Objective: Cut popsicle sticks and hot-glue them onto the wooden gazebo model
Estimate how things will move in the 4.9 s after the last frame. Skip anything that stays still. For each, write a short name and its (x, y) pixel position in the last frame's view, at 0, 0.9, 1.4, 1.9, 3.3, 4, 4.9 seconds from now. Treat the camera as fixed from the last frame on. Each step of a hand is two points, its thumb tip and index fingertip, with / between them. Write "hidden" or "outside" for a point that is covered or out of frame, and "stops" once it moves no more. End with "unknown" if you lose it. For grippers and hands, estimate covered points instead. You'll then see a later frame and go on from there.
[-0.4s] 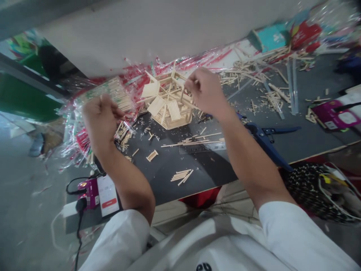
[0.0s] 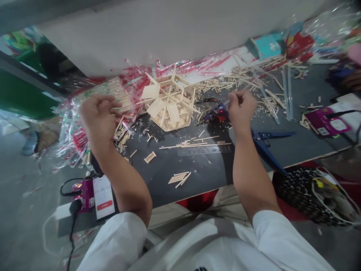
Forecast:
blue hot glue gun: (219, 112) (219, 112) (219, 114) (239, 74) (191, 79) stops
left hand: (108, 106)/(115, 100) (121, 103)/(125, 101) (128, 107)/(135, 105) (127, 107)/(134, 108) (158, 112)/(158, 113) (162, 114)/(161, 108) (162, 114)/(161, 108)
right hand: (231, 95)/(231, 99) (232, 98)/(230, 102) (217, 124)/(226, 118) (229, 85)/(236, 85) (193, 93)/(194, 80) (194, 90)/(191, 80) (194, 88)/(191, 78)

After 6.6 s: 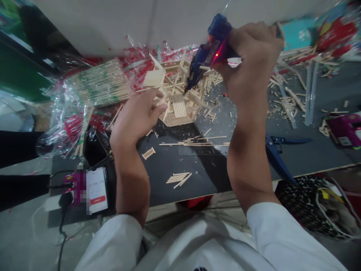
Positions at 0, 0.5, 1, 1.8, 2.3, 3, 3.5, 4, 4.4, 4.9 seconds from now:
blue hot glue gun: (213, 49) (251, 30) (237, 96) (239, 104) stops
short wooden stick: hidden hidden hidden hidden (188, 129) (185, 109) (186, 106) (184, 105) (187, 106) (186, 108)
right hand: (207, 55)/(212, 41) (232, 51)/(250, 32) (234, 106)/(241, 100) (189, 172)/(187, 172) (191, 136)/(192, 134) (184, 113)/(186, 116) (185, 111)/(186, 115) (184, 107)/(185, 114) (192, 113)/(189, 114) (189, 117)/(183, 112)

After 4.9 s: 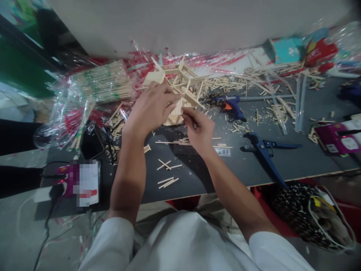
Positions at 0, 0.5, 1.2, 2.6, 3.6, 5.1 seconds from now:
blue hot glue gun: (230, 105) (230, 105) (230, 105) hidden (207, 70) (219, 53)
left hand: (176, 104)/(182, 96) (175, 105)/(179, 94) (149, 86)/(147, 84) (165, 101)/(165, 97) (167, 100)/(165, 98) (161, 104)/(161, 100)
right hand: (185, 116)/(179, 111) (185, 115)/(180, 111) (238, 93)/(234, 95) unknown

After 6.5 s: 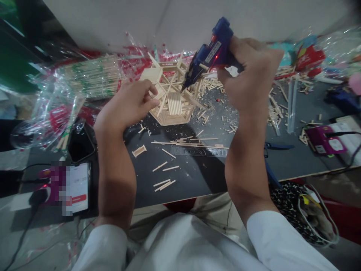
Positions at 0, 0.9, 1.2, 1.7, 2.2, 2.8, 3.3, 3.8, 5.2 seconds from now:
blue hot glue gun: (213, 53) (241, 91) (230, 106) stops
short wooden stick: (168, 153) (168, 153) (168, 153) (164, 161) (178, 142) (182, 113) (184, 103) stops
left hand: (157, 102)/(157, 98) (153, 99)/(152, 97) (155, 100)/(154, 98) (160, 99)/(159, 97) (171, 95)/(172, 99) (185, 102)/(182, 107) (178, 89)/(178, 92) (177, 94)/(179, 94) (177, 94)/(179, 96)
right hand: (219, 72)/(215, 43) (233, 101)/(242, 102) (227, 114)/(236, 112) (171, 160)/(170, 161) (173, 145)/(172, 148) (183, 118)/(184, 126) (184, 108)/(187, 121) (181, 107)/(185, 120) (181, 107)/(187, 119)

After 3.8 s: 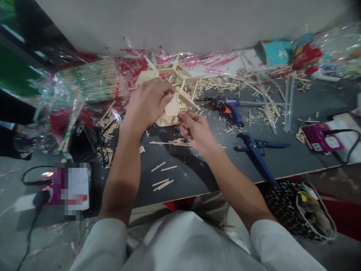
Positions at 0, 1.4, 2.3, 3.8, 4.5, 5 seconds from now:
blue hot glue gun: (228, 107) (228, 107) hidden (206, 67) (202, 70) (203, 68)
left hand: (173, 97)/(174, 96) (172, 97)/(175, 98) (137, 95)/(138, 97) (127, 105)/(130, 111) (134, 107)/(137, 103) (134, 107)/(138, 105)

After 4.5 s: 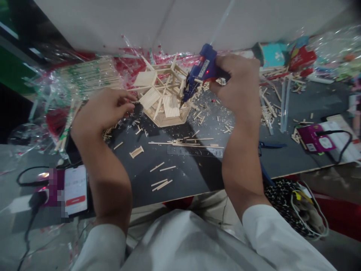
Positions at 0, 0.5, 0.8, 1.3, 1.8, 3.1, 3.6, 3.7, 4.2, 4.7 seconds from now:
blue hot glue gun: (201, 71) (202, 69) (204, 68) (210, 58) (208, 60) (227, 102) (223, 116) stops
short wooden stick: (168, 168) (168, 168) (168, 168) (168, 168) (168, 168) (168, 168) (168, 168) (163, 170) (170, 148) (181, 114)
left hand: (133, 107)/(136, 103) (133, 107)/(137, 105) (134, 107)/(137, 105) (135, 108)/(137, 106) (136, 108)/(138, 106) (134, 99)/(137, 102) (133, 95)/(133, 96) (132, 96)/(133, 97) (144, 98)/(146, 103) (175, 114)/(178, 114)
right hand: (210, 85)/(202, 72) (211, 85)/(203, 73) (212, 83)/(204, 69) (216, 77)/(213, 57) (214, 77)/(211, 58) (224, 107)/(229, 107) (177, 163)/(173, 160) (168, 175)/(166, 173) (165, 166)/(160, 170) (184, 114)/(189, 118)

